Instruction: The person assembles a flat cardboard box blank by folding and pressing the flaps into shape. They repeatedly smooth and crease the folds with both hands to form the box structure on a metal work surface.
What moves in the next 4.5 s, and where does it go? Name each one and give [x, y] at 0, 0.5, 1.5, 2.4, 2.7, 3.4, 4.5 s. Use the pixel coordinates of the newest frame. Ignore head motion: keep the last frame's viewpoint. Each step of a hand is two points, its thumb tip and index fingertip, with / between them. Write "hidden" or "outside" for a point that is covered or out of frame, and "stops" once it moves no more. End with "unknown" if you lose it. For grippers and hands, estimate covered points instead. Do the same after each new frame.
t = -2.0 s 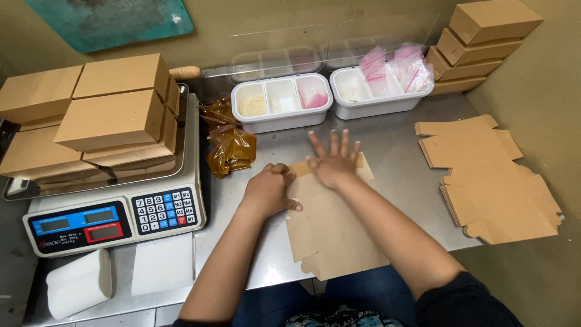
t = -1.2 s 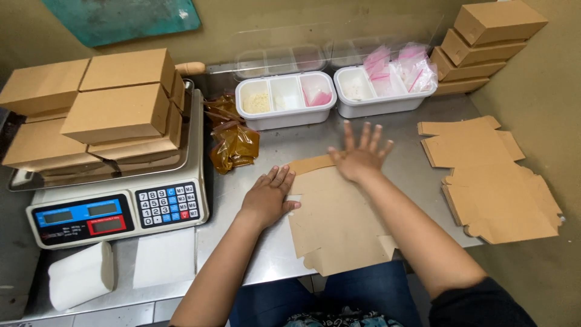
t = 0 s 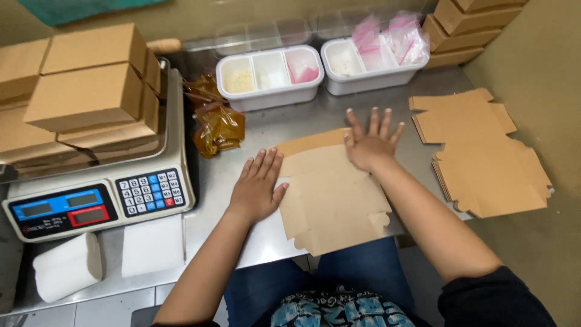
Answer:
brown cardboard box blank: [329, 192] [325, 187] [328, 167] [325, 169] stops
left hand: [287, 184]/[279, 158] [317, 286]/[319, 228] [338, 209]/[344, 200] [352, 208]/[349, 191] stops
right hand: [349, 135]/[352, 112] [383, 247]/[358, 212] [388, 210]/[399, 184] [371, 211]/[361, 196] [381, 202]/[380, 187] [350, 193]/[353, 174] [355, 210]/[361, 201]

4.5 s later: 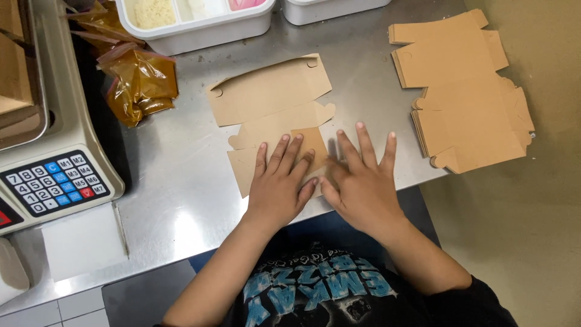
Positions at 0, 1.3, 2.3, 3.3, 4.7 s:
right hand: [322, 180]/[329, 166] [318, 158]/[317, 131] [353, 189]/[365, 145] [325, 174]/[322, 148] [311, 202]/[323, 163]

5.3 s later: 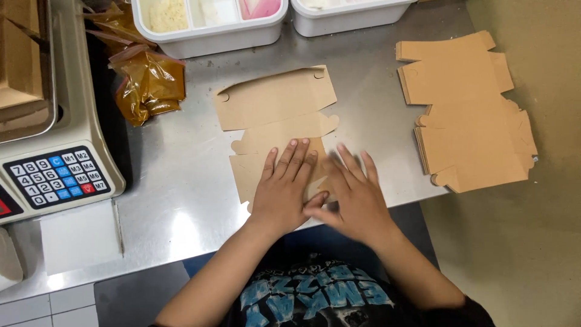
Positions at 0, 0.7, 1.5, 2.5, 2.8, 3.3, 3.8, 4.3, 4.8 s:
left hand: [326, 196]/[313, 157] [322, 197]/[314, 156] [328, 196]/[315, 156] [327, 197]/[314, 158] [327, 196]/[314, 157] [254, 208]/[216, 179] [213, 210]/[205, 178] [262, 201]/[262, 170] [282, 223]/[272, 195]
right hand: [301, 216]/[322, 163] [302, 193]/[318, 145] [319, 242]/[333, 192] [310, 201]/[328, 158] [304, 221]/[322, 177] [273, 209]/[279, 156] [269, 208]/[278, 157] [274, 207]/[278, 155] [282, 197]/[280, 161]

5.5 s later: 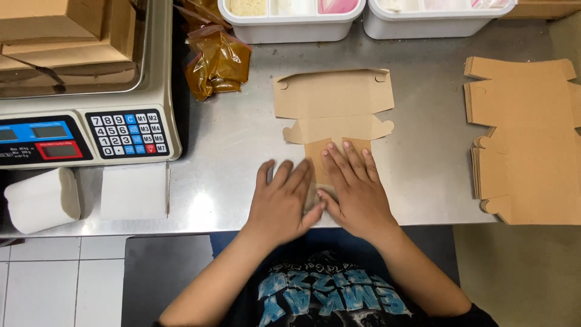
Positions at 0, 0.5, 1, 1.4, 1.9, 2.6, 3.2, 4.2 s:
left hand: [324, 206]/[310, 168] [329, 214]/[309, 173] [325, 227]/[311, 183] [326, 196]/[312, 155] [323, 192]/[307, 153] [327, 204]/[312, 167] [324, 212]/[310, 175] [318, 197]/[308, 162]

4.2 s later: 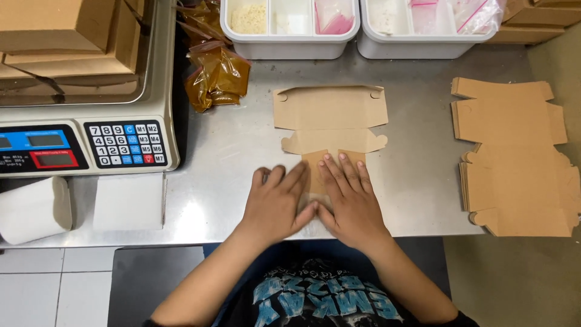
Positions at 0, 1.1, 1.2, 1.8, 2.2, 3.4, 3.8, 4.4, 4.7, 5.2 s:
left hand: [315, 206]/[306, 172] [298, 231]/[303, 195] [298, 234]/[304, 199] [311, 210]/[305, 181] [312, 230]/[308, 205] [323, 198]/[307, 161] [317, 235]/[305, 200] [318, 239]/[306, 200] [327, 224]/[303, 200] [327, 237]/[306, 219]

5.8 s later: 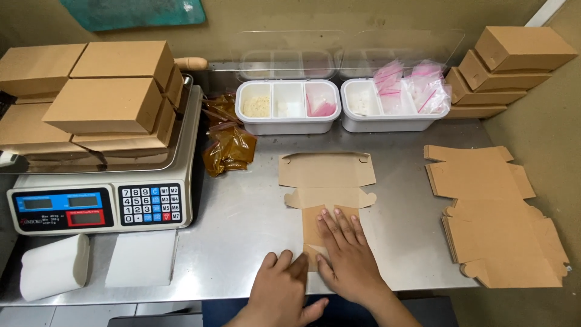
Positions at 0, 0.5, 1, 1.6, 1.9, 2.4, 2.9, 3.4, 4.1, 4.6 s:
left hand: [328, 304]/[304, 264] [328, 297]/[301, 269] [322, 272]/[299, 249] [370, 262]/[351, 205] [360, 251]/[355, 211] [366, 256]/[349, 205] [359, 253]/[350, 205] stops
right hand: [317, 255]/[317, 218] [319, 256]/[318, 218] [318, 256]/[318, 218] [324, 257]/[323, 221] [369, 254]/[370, 202] [367, 212]/[374, 187] [362, 267]/[362, 262] [355, 212]/[359, 196] [366, 260]/[362, 252] [362, 235]/[361, 230]

